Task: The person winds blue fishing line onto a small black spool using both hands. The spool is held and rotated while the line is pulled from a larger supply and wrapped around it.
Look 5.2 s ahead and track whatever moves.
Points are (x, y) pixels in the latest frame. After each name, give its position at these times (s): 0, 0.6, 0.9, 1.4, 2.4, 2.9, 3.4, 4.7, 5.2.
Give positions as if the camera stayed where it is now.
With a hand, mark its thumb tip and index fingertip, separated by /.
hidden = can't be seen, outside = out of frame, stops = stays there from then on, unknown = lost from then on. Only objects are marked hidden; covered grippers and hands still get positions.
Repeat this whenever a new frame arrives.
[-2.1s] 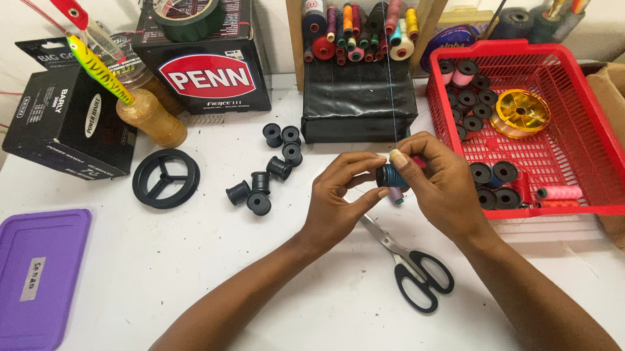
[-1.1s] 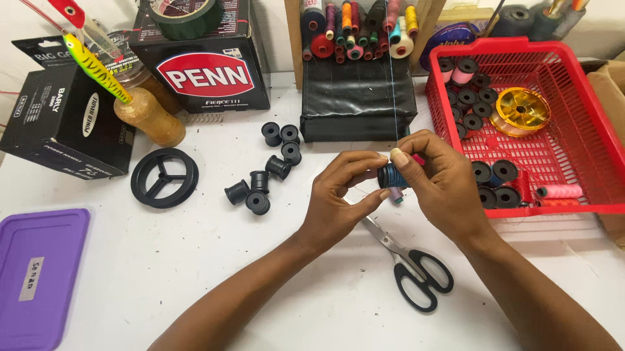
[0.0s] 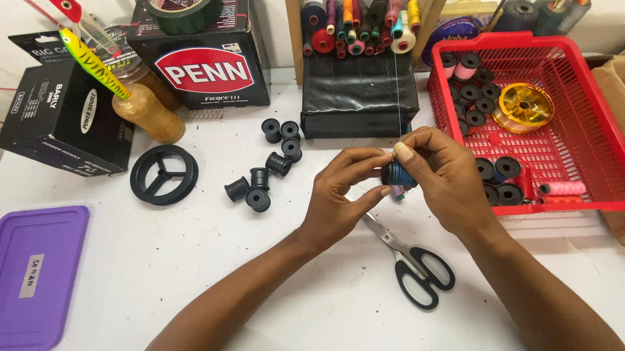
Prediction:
small black spool with blue line: (397, 174) (396, 171) (397, 174) (393, 172) (394, 172) (397, 175) (396, 173) (394, 179) (378, 180)
left hand: (392, 189)/(389, 154) (389, 187)/(385, 153) (390, 190)/(389, 154) (388, 185)/(384, 152) (390, 187)/(385, 153) (391, 190)/(391, 156) (389, 188)/(387, 155) (388, 191)/(385, 161) (378, 189)/(373, 166)
right hand: (402, 147)/(399, 153) (403, 145)/(400, 153) (401, 147)/(400, 153) (400, 149)/(397, 156) (402, 147)/(399, 154) (402, 146)/(399, 152) (402, 147)/(399, 154) (392, 152)/(390, 157) (379, 150)/(369, 158)

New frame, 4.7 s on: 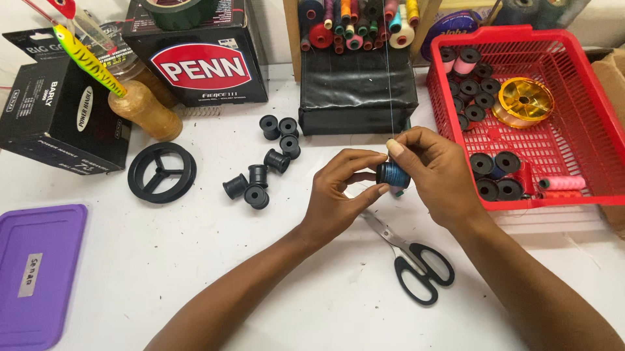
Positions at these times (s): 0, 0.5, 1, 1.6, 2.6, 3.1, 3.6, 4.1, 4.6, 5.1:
small black spool with blue line: (393, 175) (377, 176) (374, 169) stops
left hand: (386, 187)/(384, 156) (377, 185)/(371, 161) (378, 180)/(361, 144) (365, 168)/(361, 149) (371, 172)/(362, 148) (373, 174)/(362, 148) (374, 175)/(359, 144) (375, 178)/(364, 150) stops
right hand: (391, 147)/(389, 152) (378, 146)/(368, 154) (370, 153)/(372, 155) (370, 147)/(372, 149) (376, 143)/(377, 150) (376, 149)/(376, 155) stops

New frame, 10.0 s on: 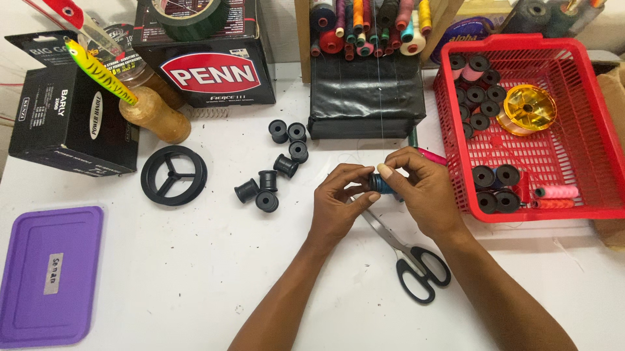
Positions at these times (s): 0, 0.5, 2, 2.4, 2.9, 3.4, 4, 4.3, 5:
left hand: (381, 194)/(372, 167) (382, 195)/(374, 166) (384, 195)/(373, 169) (387, 199)/(372, 164) (384, 199)/(370, 167) (383, 196)/(376, 169) (381, 196)/(376, 173) (384, 199)/(378, 174) (392, 205)/(378, 168)
right hand: (383, 166)/(384, 171) (383, 169)/(383, 172) (384, 168)/(385, 172) (384, 167)/(386, 172) (383, 168)/(383, 171) (384, 168)/(384, 171) (395, 164)/(395, 167) (392, 158)/(392, 159) (385, 163)/(384, 165)

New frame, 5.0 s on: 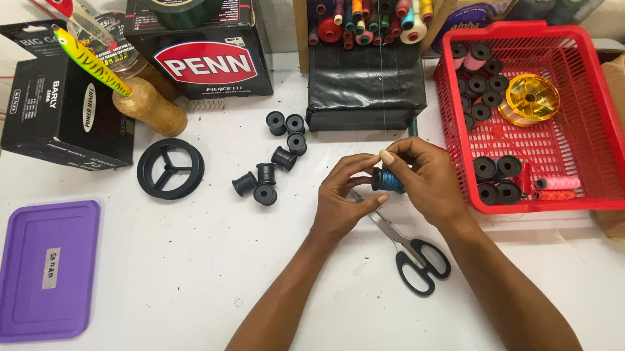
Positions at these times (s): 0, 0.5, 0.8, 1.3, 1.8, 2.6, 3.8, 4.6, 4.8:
left hand: (391, 198)/(378, 160) (384, 189)/(373, 159) stops

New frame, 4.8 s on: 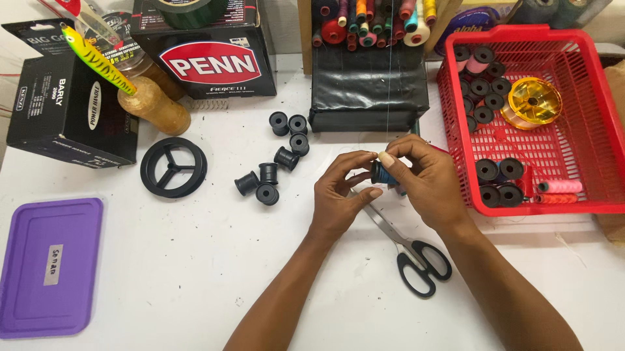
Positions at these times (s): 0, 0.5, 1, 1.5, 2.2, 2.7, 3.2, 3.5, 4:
small black spool with blue line: (385, 173) (385, 173) (387, 172) (388, 174) (391, 173) (393, 172) stops
left hand: (385, 189)/(372, 156) (386, 188)/(373, 154) (388, 188)/(373, 151) (387, 187)/(380, 155) (391, 188)/(382, 155) (392, 187)/(382, 154) (390, 187)/(385, 161) (391, 188)/(386, 175) (391, 189)/(384, 179)

